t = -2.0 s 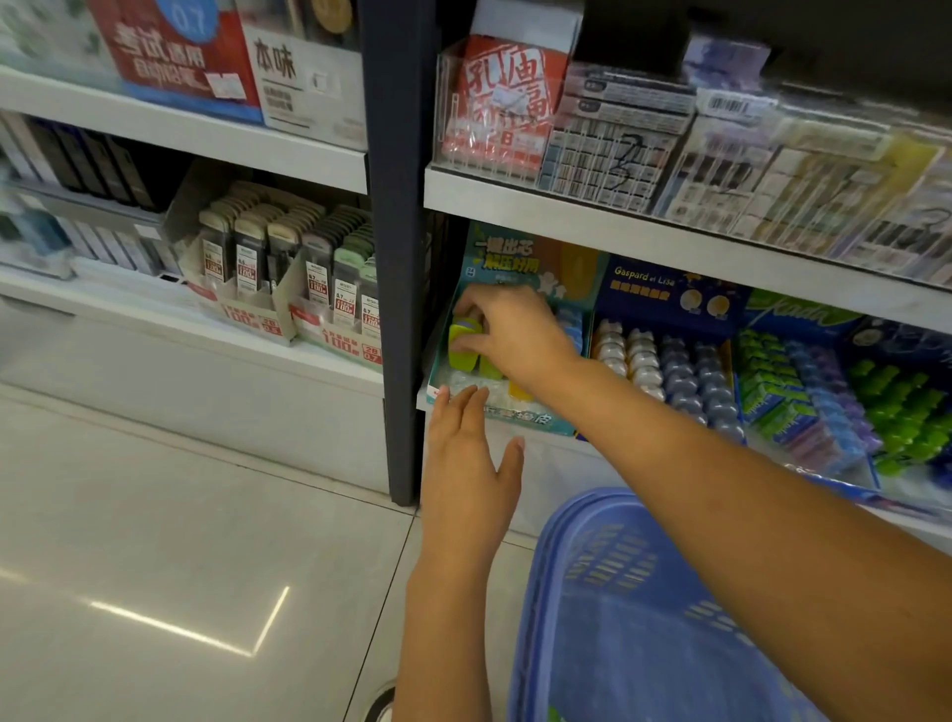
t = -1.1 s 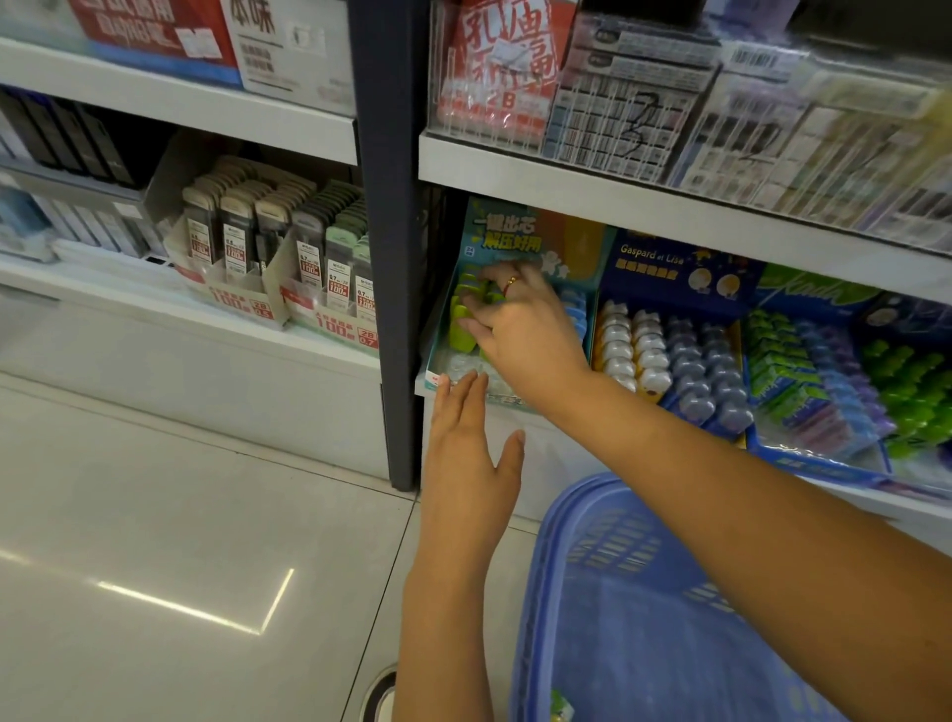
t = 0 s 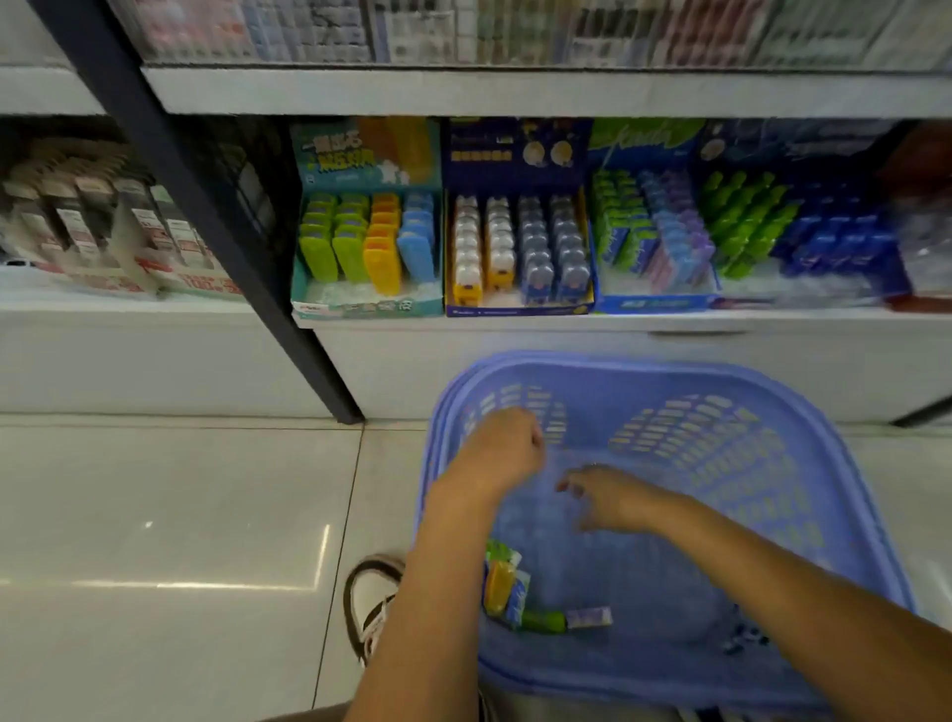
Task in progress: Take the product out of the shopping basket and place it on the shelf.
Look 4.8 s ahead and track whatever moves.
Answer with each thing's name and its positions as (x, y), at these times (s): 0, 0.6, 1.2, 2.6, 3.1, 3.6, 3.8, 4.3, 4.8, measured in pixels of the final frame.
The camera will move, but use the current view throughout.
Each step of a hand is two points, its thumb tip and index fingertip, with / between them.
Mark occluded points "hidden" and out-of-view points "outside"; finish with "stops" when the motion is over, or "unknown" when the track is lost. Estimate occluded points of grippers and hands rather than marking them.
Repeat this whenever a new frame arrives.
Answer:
yellow flat case eraser: (498, 588) (498, 588) (529, 504) (562, 365) (602, 352) (623, 339) (607, 336) (413, 227) (383, 281)
green bottle-shaped eraser: (543, 621) (543, 621) (543, 621) (578, 426) (609, 420) (606, 432) (592, 435) (428, 398) (412, 387)
purple Kada eraser: (589, 616) hidden hidden (740, 236) (709, 269) (704, 274) stops
left hand: (533, 441)/(531, 445) (516, 555)/(506, 558) (525, 500)/(518, 499) (580, 357)/(577, 388) (618, 344)/(617, 386) (619, 343)/(634, 349) (602, 341)/(623, 343) (411, 373)/(398, 372) (386, 374)/(384, 363)
right hand: (573, 524)/(560, 489) (603, 635)/(593, 621) (540, 621)/(553, 626) (752, 227)/(756, 214) (704, 274)/(712, 256) (679, 289)/(671, 273) (619, 323)/(614, 305) (422, 230)/(417, 201) (384, 269)/(382, 251)

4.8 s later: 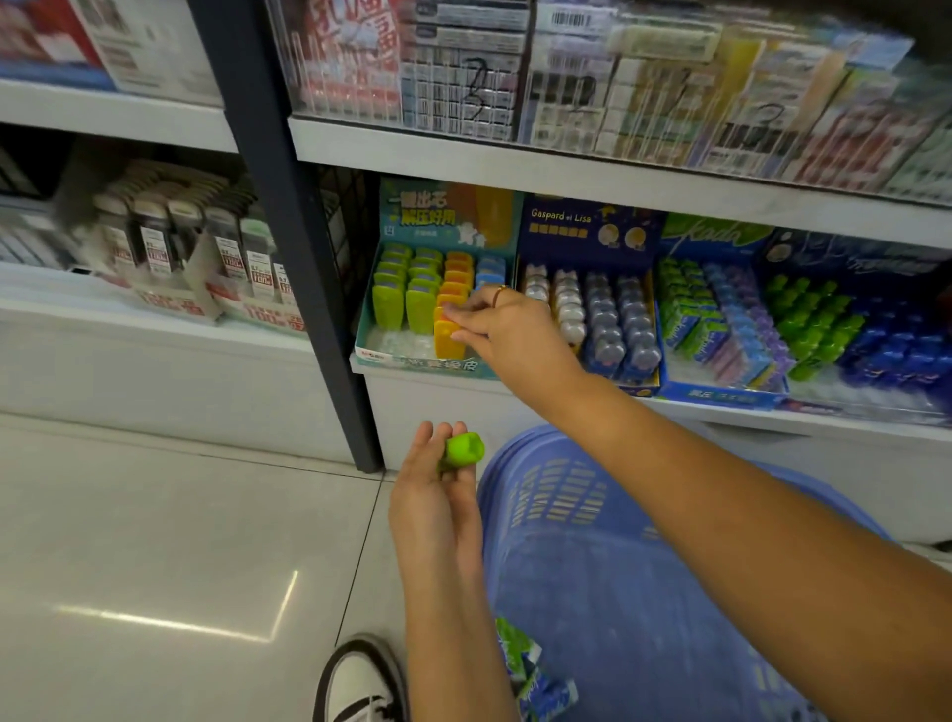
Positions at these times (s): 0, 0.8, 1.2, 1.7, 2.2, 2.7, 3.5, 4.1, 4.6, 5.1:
green bottle-shaped eraser: (463, 450) (523, 426) (708, 448) (834, 475) (941, 356) (852, 355) stops
green and blue Kada eraser: hidden hidden hidden hidden hidden hidden (578, 707) (548, 712) (662, 632) (735, 560)
green and blue Kada eraser: (516, 648) (516, 648) (516, 648) (516, 648) (516, 648) (516, 648) (516, 648) (530, 654) (541, 658) (635, 519)
left hand: (444, 435)/(438, 420) (496, 403)/(506, 388) (733, 465)/(726, 406) (844, 500)/(866, 476) (867, 453)/(858, 389) (829, 456)/(837, 382) (576, 606)/(576, 578) (524, 627)/(516, 603) (537, 665)/(525, 645) (650, 527)/(661, 532)
right hand: (455, 327)/(452, 308) (553, 385)/(536, 382) (750, 452)/(732, 460) (860, 463)/(883, 450) (936, 347)/(945, 324) (857, 358)/(866, 329) (674, 620)/(656, 595) (547, 711)/(535, 676) (659, 649)/(655, 616) (709, 576)/(702, 548)

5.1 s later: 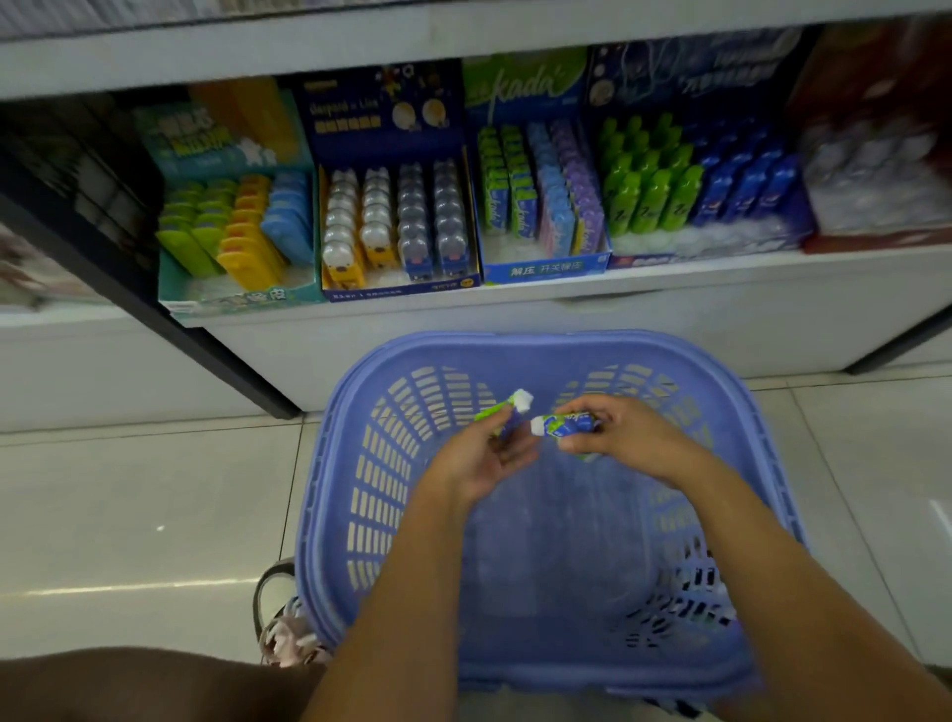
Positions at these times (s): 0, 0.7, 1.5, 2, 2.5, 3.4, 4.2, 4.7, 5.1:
green and blue Kada eraser: (565, 426) (511, 323) (491, 197) (507, 215) (504, 204) hidden hidden hidden hidden
green and blue Kada eraser: (503, 408) (450, 311) (408, 307) (421, 308) (465, 318) (523, 213) (526, 223) stops
green and blue Kada eraser: hidden (493, 326) (456, 306) (466, 310) (524, 337) (479, 312) (471, 303) (489, 271) (500, 217)
green and blue Kada eraser: hidden hidden hidden hidden hidden (453, 307) (444, 299) (451, 287) (418, 307)
left hand: (516, 412)/(524, 414) (471, 321)/(483, 303) (424, 310)/(422, 296) (436, 308)/(442, 297) (500, 324)/(495, 313) (450, 308)/(453, 300) (439, 301)/(444, 295) (448, 293)/(454, 282) (421, 299)/(414, 303)
right hand: (558, 445)/(552, 421) (501, 316)/(503, 329) (495, 189)/(496, 170) (498, 207)/(510, 199) (443, 328)/(446, 318) (525, 211)/(524, 189) (524, 209)/(531, 201) (491, 261)/(501, 236) (495, 204)/(504, 188)

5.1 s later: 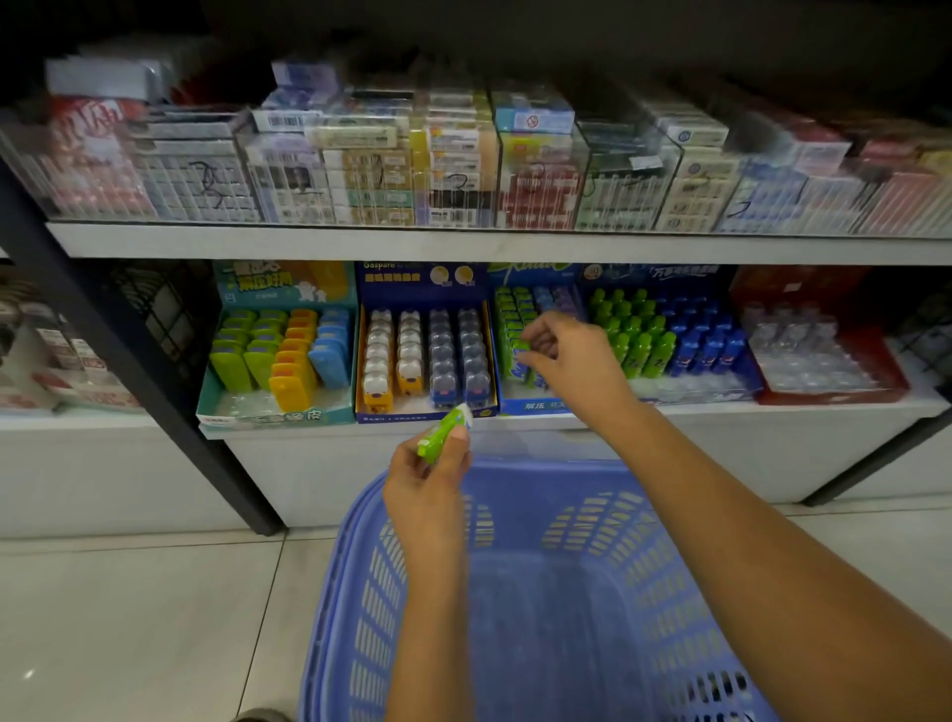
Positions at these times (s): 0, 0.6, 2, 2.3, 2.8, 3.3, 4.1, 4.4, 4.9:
green and blue Kada eraser: (443, 433) (484, 413) (520, 378) stops
blue Pepsi bottle-shaped eraser: outside outside outside outside outside (471, 671) (709, 406) (745, 365) (754, 359)
left hand: (455, 429)/(449, 432) (494, 428)/(490, 410) (530, 450)/(509, 387) (500, 465)/(504, 450) (417, 691)/(414, 679) (460, 682)/(441, 676) (662, 392)/(664, 385) (715, 344)/(713, 339) (748, 347)/(741, 339)
right hand: (517, 352)/(524, 340) (523, 358)/(521, 343) (529, 375)/(518, 362) (542, 373)/(527, 363) (603, 698)/(608, 676) (552, 604)/(548, 590) (713, 421)/(708, 407) (739, 386)/(742, 366) (755, 396)/(748, 394)

